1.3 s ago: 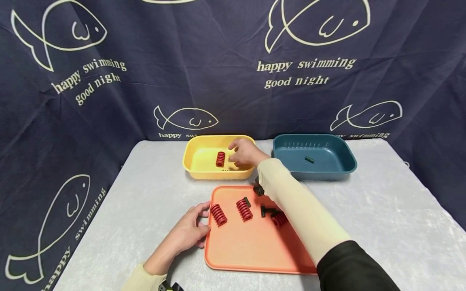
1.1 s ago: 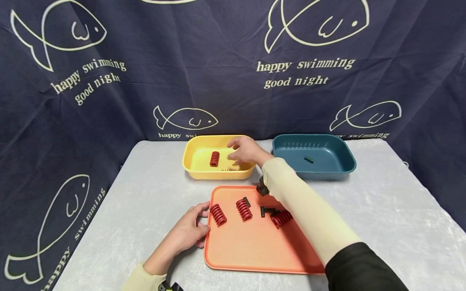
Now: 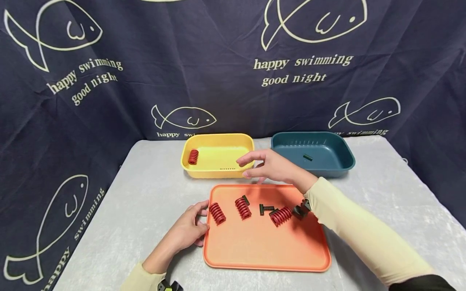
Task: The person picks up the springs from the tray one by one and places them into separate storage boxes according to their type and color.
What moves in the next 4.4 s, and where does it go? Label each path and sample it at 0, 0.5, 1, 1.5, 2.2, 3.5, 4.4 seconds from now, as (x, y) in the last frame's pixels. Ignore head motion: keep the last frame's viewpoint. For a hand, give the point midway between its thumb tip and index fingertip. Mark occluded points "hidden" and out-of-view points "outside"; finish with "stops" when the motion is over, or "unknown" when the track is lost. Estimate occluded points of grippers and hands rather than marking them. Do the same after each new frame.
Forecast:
small dark green spring: (246, 200) (246, 200) (246, 200) (245, 200) (246, 196) (262, 167) (297, 150)
right hand: (245, 170) (251, 187) (250, 195) (248, 199) (247, 198) (266, 167) (302, 147)

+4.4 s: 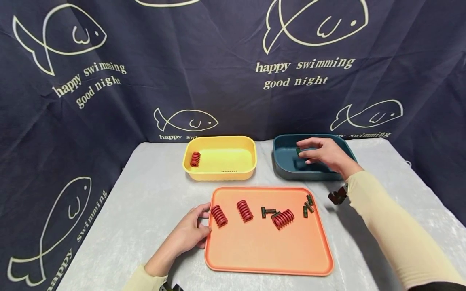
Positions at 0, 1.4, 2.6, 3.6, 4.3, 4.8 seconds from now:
small dark green spring: (264, 213) (264, 213) (264, 213) (264, 211) (266, 199) (271, 181)
right hand: (304, 150) (300, 151) (287, 190) (267, 211) (269, 200) (275, 182)

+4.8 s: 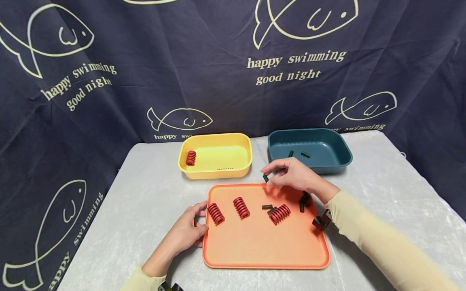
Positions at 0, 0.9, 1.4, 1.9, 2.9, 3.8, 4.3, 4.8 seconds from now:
small dark green spring: (266, 178) (286, 151) stops
right hand: (270, 178) (293, 147) (296, 148) (301, 149) (277, 157) (249, 198) (243, 207) (243, 207)

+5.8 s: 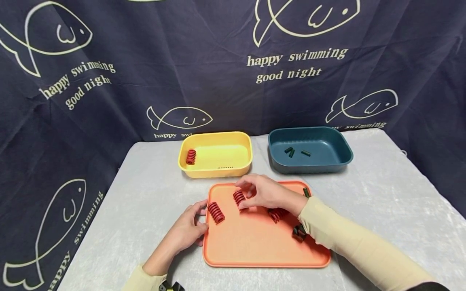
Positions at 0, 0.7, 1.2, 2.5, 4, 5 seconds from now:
large red spring: (240, 198) (241, 198) (241, 197) (226, 150) (225, 163) (225, 163)
right hand: (241, 198) (241, 199) (244, 195) (229, 151) (246, 147) (275, 174)

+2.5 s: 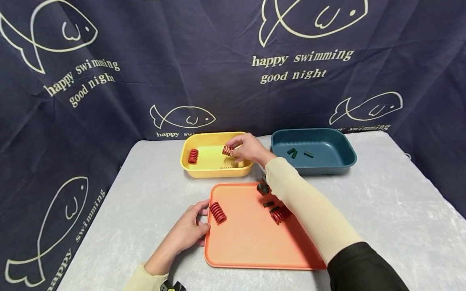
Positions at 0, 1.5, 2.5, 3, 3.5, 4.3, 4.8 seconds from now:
large red spring: (229, 150) (228, 163) stops
right hand: (232, 151) (250, 148) (279, 175) (295, 183) (313, 188) (311, 194) (309, 196)

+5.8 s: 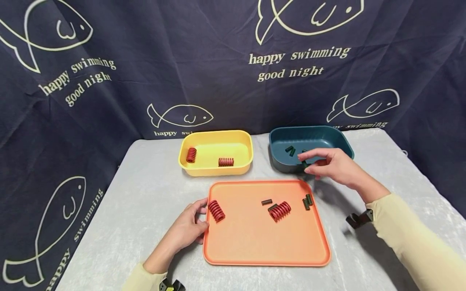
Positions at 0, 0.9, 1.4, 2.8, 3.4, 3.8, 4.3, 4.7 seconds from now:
small dark green spring: (305, 165) (302, 145) (298, 152) hidden (299, 154) stops
small dark green spring: (267, 202) (267, 202) (267, 202) (267, 202) (267, 202) (265, 203) (265, 197) (269, 183)
right hand: (308, 165) (305, 143) (303, 153) (286, 164) (272, 192) (268, 201) (269, 195) (274, 182)

